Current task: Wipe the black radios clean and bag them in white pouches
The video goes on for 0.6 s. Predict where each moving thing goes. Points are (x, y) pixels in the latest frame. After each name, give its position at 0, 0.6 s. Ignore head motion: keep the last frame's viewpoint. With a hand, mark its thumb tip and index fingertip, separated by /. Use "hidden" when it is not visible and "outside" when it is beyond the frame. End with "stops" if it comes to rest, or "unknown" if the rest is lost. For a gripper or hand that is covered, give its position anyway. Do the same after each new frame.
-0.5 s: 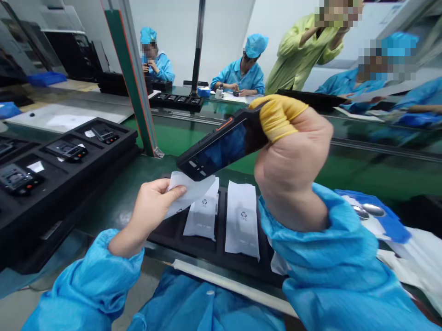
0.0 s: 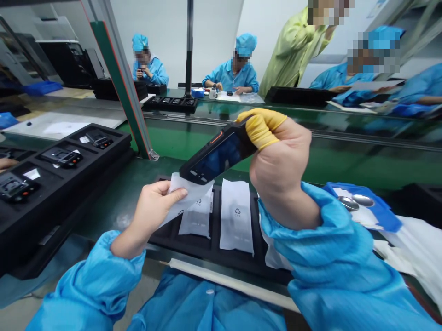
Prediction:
black radio: (218, 154) (205, 164)
white pouch: (186, 196) (199, 189)
left hand: (188, 191)/(184, 193) (192, 171)/(195, 183)
right hand: (249, 116)/(240, 116) (202, 153)/(199, 153)

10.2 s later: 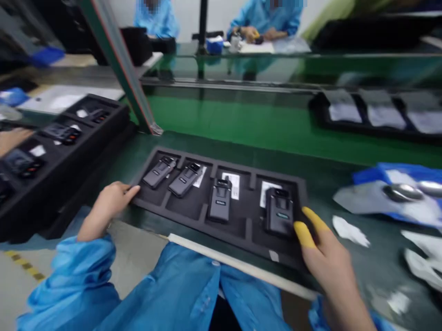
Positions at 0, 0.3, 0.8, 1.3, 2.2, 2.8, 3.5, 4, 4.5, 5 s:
black foam tray: (218, 202) (205, 193) stops
black radio: (220, 200) (220, 200) (222, 198) (224, 200) (231, 192) (238, 195) (250, 201) (244, 190) stops
black radio: (280, 212) (280, 212) (280, 212) (276, 210) (267, 203) (268, 205) (263, 198) (266, 202) (267, 199) (268, 206)
white wiping cloth: (423, 267) (423, 267) (423, 267) (423, 267) (423, 267) (423, 267) (423, 267) (423, 267) (440, 268) (273, 189)
left hand: (140, 189)/(138, 196) (159, 176)/(155, 170) (234, 223)/(224, 187) (231, 213)/(225, 181) (249, 200)/(223, 171) (249, 202)/(230, 177) (262, 213)/(283, 190) (258, 220)/(295, 221) (265, 230)/(280, 233) (270, 229)/(288, 234)
right hand: (301, 225)/(302, 212) (290, 228)/(296, 215) (276, 232)/(296, 219) (276, 232)/(292, 218) (272, 233)/(271, 213) (271, 233)/(270, 213) (274, 235)/(264, 213) (338, 253)/(315, 228) outside/(427, 267) (289, 201)/(269, 198)

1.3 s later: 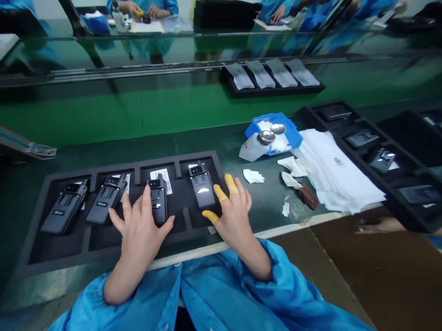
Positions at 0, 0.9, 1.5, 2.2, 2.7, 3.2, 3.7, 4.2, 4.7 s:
black radio: (157, 200) (157, 192) (166, 191) (172, 193) (165, 185) stops
black radio: (202, 186) (190, 186) (192, 187) (186, 183) (188, 186) (190, 181) (192, 188) stops
white wiping cloth: (290, 180) (290, 180) (290, 180) (290, 180) (290, 180) (289, 175) (188, 172) (187, 166) (189, 175)
left hand: (165, 211)/(145, 184) (163, 198)/(139, 175) (168, 197)/(151, 177) (183, 201)/(187, 174) (186, 207)/(206, 196) (193, 214)/(203, 210) (194, 212)/(206, 208) (194, 211)/(203, 207) (194, 212)/(202, 207)
right hand: (206, 206)/(212, 188) (200, 212)/(190, 197) (201, 212)/(190, 197) (201, 213)/(187, 198) (240, 204)/(223, 191) (294, 181)/(285, 177) (202, 177)/(190, 181) (202, 164)/(189, 170) (205, 175)/(193, 180)

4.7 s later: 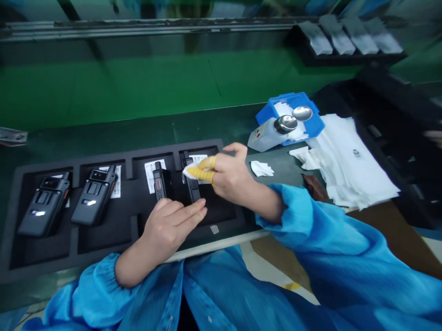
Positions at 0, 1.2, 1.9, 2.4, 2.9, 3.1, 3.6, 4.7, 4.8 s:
black radio: (162, 184) (158, 204) (144, 206) (148, 216) (166, 214) (165, 216) (156, 216) (162, 214) (159, 207)
black radio: (191, 182) (203, 184) (188, 185) (188, 182) (188, 186) (187, 185) (188, 183) (212, 203) (212, 197)
white wiping cloth: (189, 171) (299, 156) stops
left hand: (195, 215)/(205, 211) (173, 203)/(145, 172) (146, 200)/(148, 177) (131, 191)/(137, 165) (157, 192)/(153, 165) (157, 193)/(155, 165) (157, 203)/(145, 165) (179, 212)/(148, 182) (177, 210)/(148, 176)
right hand: (210, 172)/(194, 177) (231, 192)/(231, 176) (178, 210)/(198, 170) (182, 194)/(190, 171) (198, 183)/(189, 179) (185, 183)/(189, 178) (184, 200)/(190, 176) (211, 218)/(210, 194) (219, 212)/(218, 183)

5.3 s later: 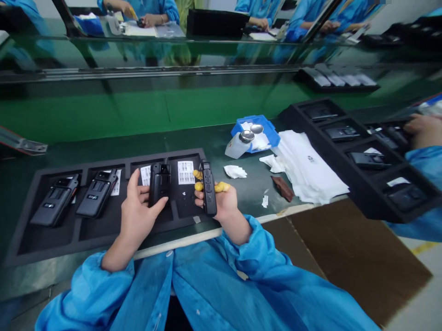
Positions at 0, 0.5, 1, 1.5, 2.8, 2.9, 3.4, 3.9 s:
black radio: (55, 200) (55, 200) (55, 200) (55, 200) (61, 195) (61, 196) (51, 200) (50, 212)
black radio: (97, 192) (97, 192) (97, 192) (101, 188) (124, 183) (125, 183) (136, 182) (131, 196)
black radio: (160, 184) (155, 180) (153, 163) (142, 162) stops
black radio: (209, 188) (205, 187) (187, 160) (182, 163) stops
left hand: (164, 197)/(135, 169) (160, 194)/(142, 168) (153, 169)/(145, 156) (105, 203)/(86, 177) (74, 202)/(42, 185) (73, 202)/(42, 184) (73, 203)/(18, 188) (77, 209)/(32, 198)
right hand: (211, 186)/(194, 178) (209, 185)/(197, 182) (185, 160)/(192, 141) (173, 177)/(172, 158) (122, 202)/(123, 178) (122, 202)/(124, 178) (134, 199)/(134, 178) (129, 204)/(121, 190)

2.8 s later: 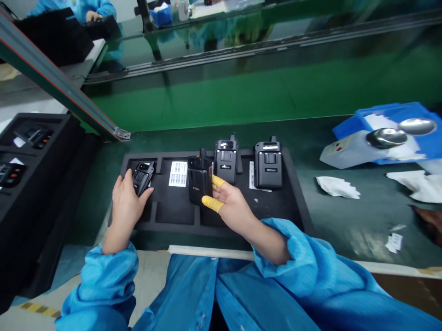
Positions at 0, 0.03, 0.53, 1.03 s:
black radio: (141, 178) (141, 179) (138, 183) (137, 194)
black radio: (200, 179) (200, 180) (213, 181) (206, 195)
left hand: (149, 186)/(130, 167) (148, 186)/(130, 167) (152, 189)/(119, 169) (155, 194)/(127, 180)
right hand: (199, 200)/(198, 174) (199, 199)/(199, 174) (213, 200)/(213, 176) (203, 202)/(199, 187)

